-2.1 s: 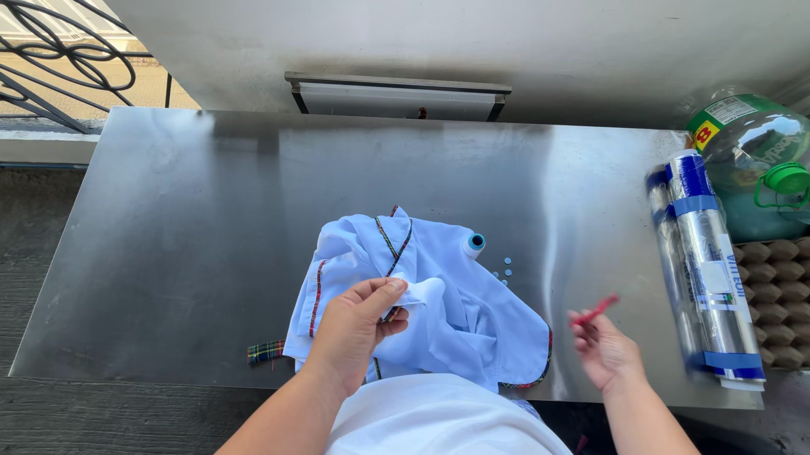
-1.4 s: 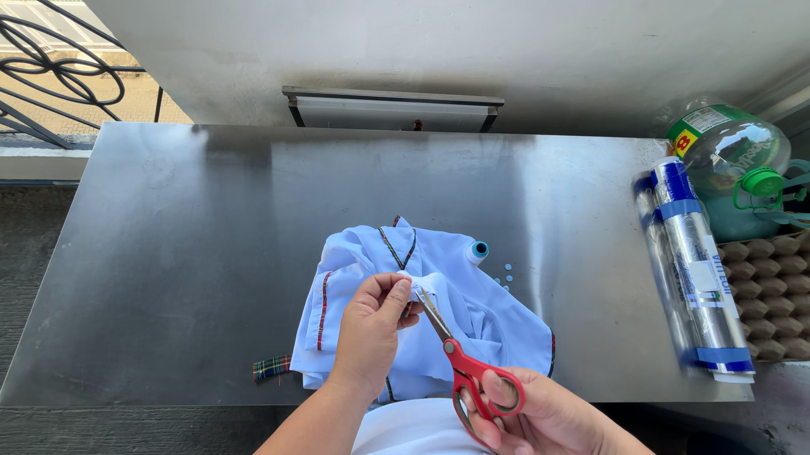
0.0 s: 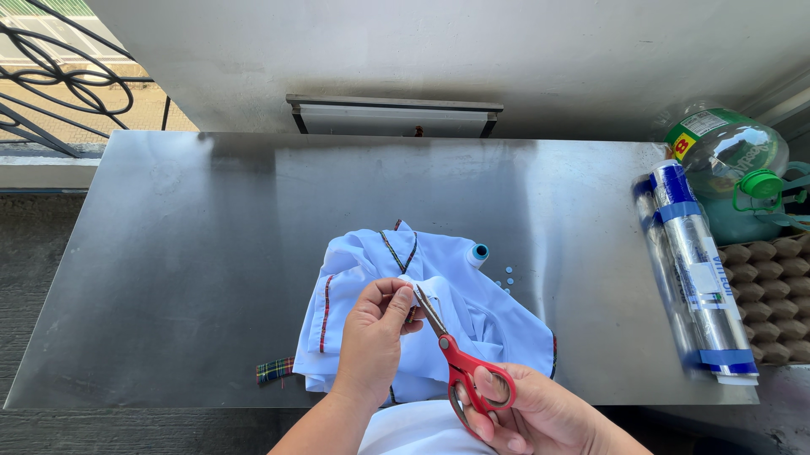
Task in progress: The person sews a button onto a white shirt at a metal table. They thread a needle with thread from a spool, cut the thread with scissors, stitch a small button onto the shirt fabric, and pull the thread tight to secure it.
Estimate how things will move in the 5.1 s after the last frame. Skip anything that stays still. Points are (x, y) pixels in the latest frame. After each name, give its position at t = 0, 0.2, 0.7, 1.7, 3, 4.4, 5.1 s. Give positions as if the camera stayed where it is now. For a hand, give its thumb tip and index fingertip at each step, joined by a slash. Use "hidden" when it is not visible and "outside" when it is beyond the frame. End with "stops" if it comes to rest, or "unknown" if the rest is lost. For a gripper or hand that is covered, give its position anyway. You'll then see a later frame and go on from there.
red-handled scissors: (458, 358) (458, 361) (475, 350) (513, 351) (616, 276) (501, 283) (501, 283)
white shirt with plaid trim: (424, 318) (425, 323) (445, 319) (485, 322) (481, 203) (397, 239) (388, 253)
sewing needle: hidden hidden hidden hidden hidden (452, 212) (464, 225)
left hand: (404, 288)/(412, 290) (406, 292)/(414, 294) (427, 287)/(434, 291) (459, 282)/(466, 286) (451, 178)/(463, 189) (372, 221)/(374, 231) (355, 231)/(359, 239)
right hand: (482, 366)/(467, 399) (482, 368)/(468, 404) (499, 354)/(487, 390) (548, 354)/(534, 396) (605, 287)/(626, 294) (461, 205)/(457, 211) (453, 243)/(450, 219)

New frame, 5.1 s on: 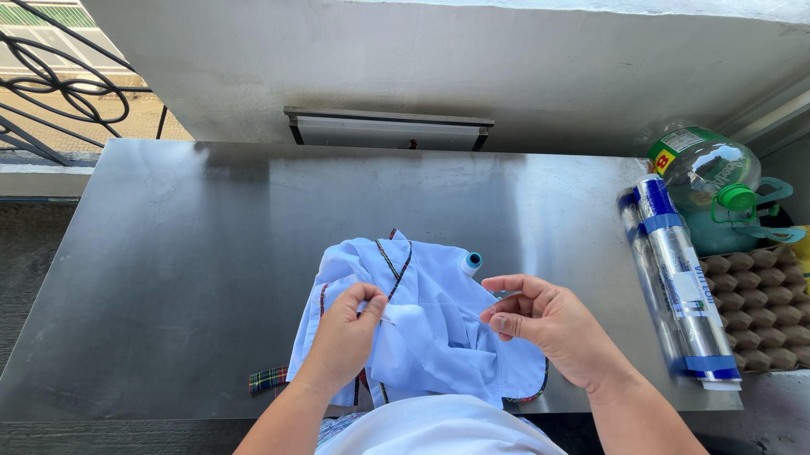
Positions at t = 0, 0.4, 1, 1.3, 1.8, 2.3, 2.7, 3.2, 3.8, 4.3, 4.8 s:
white shirt with plaid trim: (418, 324) (424, 332) (404, 363) stops
spool of white thread: (471, 264) (471, 264) (471, 264) (471, 264) (471, 264) (471, 264) (471, 264) (449, 319) (457, 319) (442, 331) (420, 343)
sewing needle: (504, 298) hidden hidden hidden hidden (449, 291) (482, 272) hidden hidden hidden hidden
left hand: (382, 300)/(385, 307) (343, 298)/(348, 307) (264, 361)/(264, 382) (235, 444)/outside (333, 326)/(331, 313) (445, 293)/(444, 295) (446, 272)/(444, 263) (453, 331)/(451, 309) (433, 313)/(447, 292) (432, 301)/(430, 300) (426, 340)/(417, 321)
right hand: (495, 319)/(486, 289) (518, 326)/(507, 301) (470, 338)/(462, 327) (466, 329)/(458, 323) (444, 300)/(440, 280) (457, 296)/(456, 286) (491, 281)/(481, 275) (473, 322)/(465, 316) (496, 312)/(485, 303) (459, 357)/(453, 328) (444, 355)/(436, 342)

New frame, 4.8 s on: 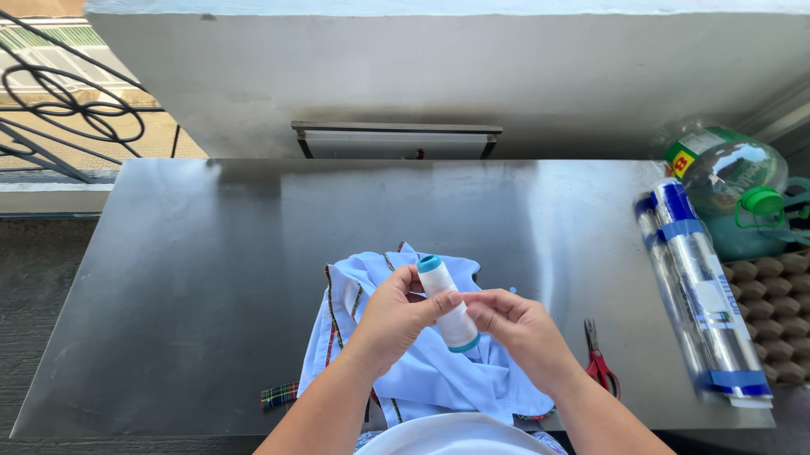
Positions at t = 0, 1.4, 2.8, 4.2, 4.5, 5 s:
spool of white thread: (447, 303) (495, 341) (511, 290) stops
left hand: (454, 293)/(443, 279) (474, 279)/(482, 287) (449, 255)/(462, 263) (476, 385)/(480, 380) (466, 385)/(468, 383) (471, 350)/(469, 347)
right hand: (472, 314)/(463, 304) (507, 366)/(493, 341) (546, 293)/(540, 286) (506, 373)/(495, 382) (497, 371)/(485, 379) (514, 334)/(496, 333)

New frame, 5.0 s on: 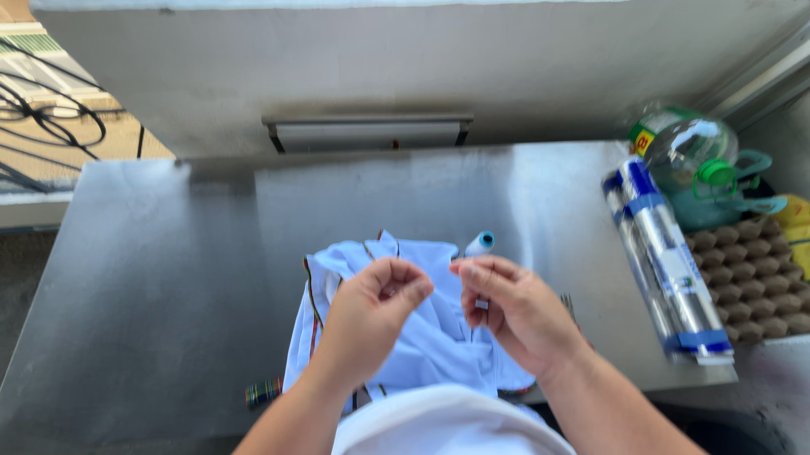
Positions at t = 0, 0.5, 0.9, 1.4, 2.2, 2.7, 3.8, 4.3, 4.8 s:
sewing needle: (439, 303) (437, 297) (430, 318) (442, 316) (431, 305) (436, 319) (438, 331) stops
left hand: (428, 286)/(427, 284) (435, 302)/(430, 302) (423, 317)/(416, 317) (436, 315)/(432, 317) (421, 307)/(414, 308) (428, 321)/(419, 323) (430, 331)/(425, 330) (440, 333)/(436, 335) (443, 335)/(439, 335)
right hand: (472, 267)/(455, 270) (456, 289)/(442, 292) (458, 305)/(449, 311) (452, 305)/(435, 305) (469, 291)/(457, 295) (465, 327)/(467, 311) (448, 341)/(444, 336) (462, 325)/(455, 322) (456, 334)/(456, 334)

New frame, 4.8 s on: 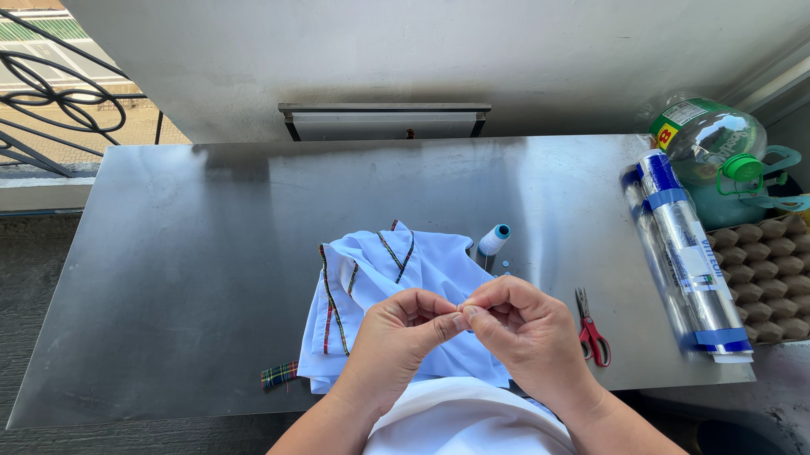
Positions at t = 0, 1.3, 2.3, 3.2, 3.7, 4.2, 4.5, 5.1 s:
sewing needle: (461, 313) (461, 316) (455, 317) (456, 317) (460, 318) (454, 258) (451, 225) (438, 171)
left hand: (460, 316)/(455, 316) (462, 321)/(455, 319) (457, 327)/(454, 325) (454, 329)/(455, 319) (458, 329)/(454, 321) (434, 313)/(437, 299) (437, 229)/(444, 228) (424, 176)/(432, 172)
right hand: (473, 316)/(473, 316) (472, 314)/(472, 317) (468, 322)/(460, 312) (468, 326)/(458, 309) (469, 322)/(466, 315) (536, 277)/(530, 278) (555, 262)/(550, 262) (519, 262)/(515, 265)

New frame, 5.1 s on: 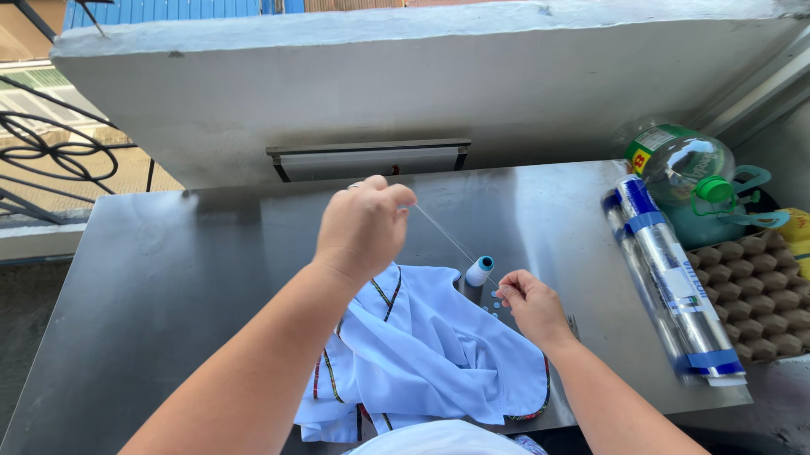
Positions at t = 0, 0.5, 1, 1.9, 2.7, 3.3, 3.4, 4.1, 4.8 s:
sewing needle: (415, 203) (328, 259) hidden hidden (262, 281) (263, 296) (267, 292) hidden hidden
left hand: (402, 209)/(410, 205) (319, 263)/(324, 258) (360, 220)/(364, 216) (307, 215)/(312, 211) (251, 287)/(256, 283) (253, 307)/(259, 303) (257, 302)/(262, 297) (262, 248)/(263, 239) (292, 181)/(297, 170)
right hand: (504, 286)/(501, 289) (480, 278)/(479, 279) (474, 265)/(475, 266) (472, 257)/(473, 258) (442, 255)/(435, 246) (447, 258)/(443, 251) (453, 259)/(448, 253) (441, 249)/(437, 240) (446, 257)/(442, 254)

